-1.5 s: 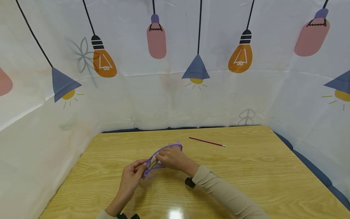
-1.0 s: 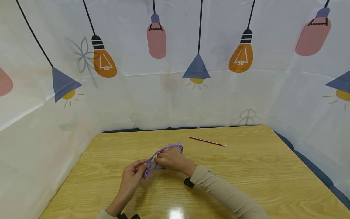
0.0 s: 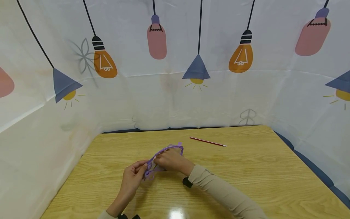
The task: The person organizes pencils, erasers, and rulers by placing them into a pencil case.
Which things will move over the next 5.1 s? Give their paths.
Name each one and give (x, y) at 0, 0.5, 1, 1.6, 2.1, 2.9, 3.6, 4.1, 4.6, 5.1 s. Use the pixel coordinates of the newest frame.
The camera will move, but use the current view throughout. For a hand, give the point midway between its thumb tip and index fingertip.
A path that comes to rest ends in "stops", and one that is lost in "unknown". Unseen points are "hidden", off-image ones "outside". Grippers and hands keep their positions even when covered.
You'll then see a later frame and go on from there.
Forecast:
purple mesh pencil case: (158, 160) (159, 159) (160, 159) (161, 159) (162, 159) (163, 159) stops
yellow pencil: (156, 164) (156, 163) (157, 163) (158, 161) (159, 160) (161, 158) stops
right hand: (158, 165) (160, 164) (161, 164) (163, 163) (165, 162) (170, 157) (178, 151) (185, 146) (190, 140) (197, 136)

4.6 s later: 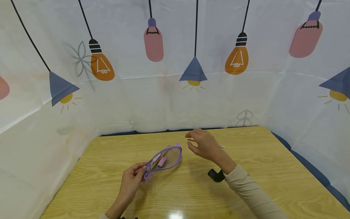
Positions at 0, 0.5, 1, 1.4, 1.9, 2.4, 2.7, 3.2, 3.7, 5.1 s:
red pencil: (192, 141) (192, 141) (192, 141) (192, 141) (192, 141) (192, 141) (192, 141) (205, 142) (204, 142) (202, 143)
right hand: (187, 141) (194, 137) (201, 135) (205, 136) (206, 139) (207, 141) (208, 141) (209, 143) stops

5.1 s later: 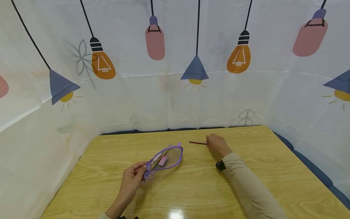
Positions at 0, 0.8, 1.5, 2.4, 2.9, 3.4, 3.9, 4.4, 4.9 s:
red pencil: (204, 144) (204, 141) (204, 140) (201, 139) (200, 139) (198, 139) (195, 141) (193, 142) (189, 145)
right hand: (210, 146) (209, 143) (209, 143) (206, 143) (205, 142) (203, 143) (200, 144) (196, 145) (192, 148)

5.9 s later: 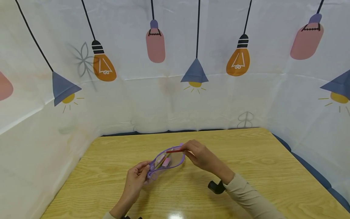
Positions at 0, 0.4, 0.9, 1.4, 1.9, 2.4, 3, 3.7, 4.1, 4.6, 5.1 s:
red pencil: (180, 150) (177, 153) (172, 158) (169, 160) (167, 161) (166, 162) (165, 164) (163, 165) (162, 164) (163, 163) (168, 157)
right hand: (183, 154) (177, 157) (173, 161) (172, 162) (169, 162) (169, 162) (168, 162) (166, 167) (164, 167) (164, 166) (183, 161)

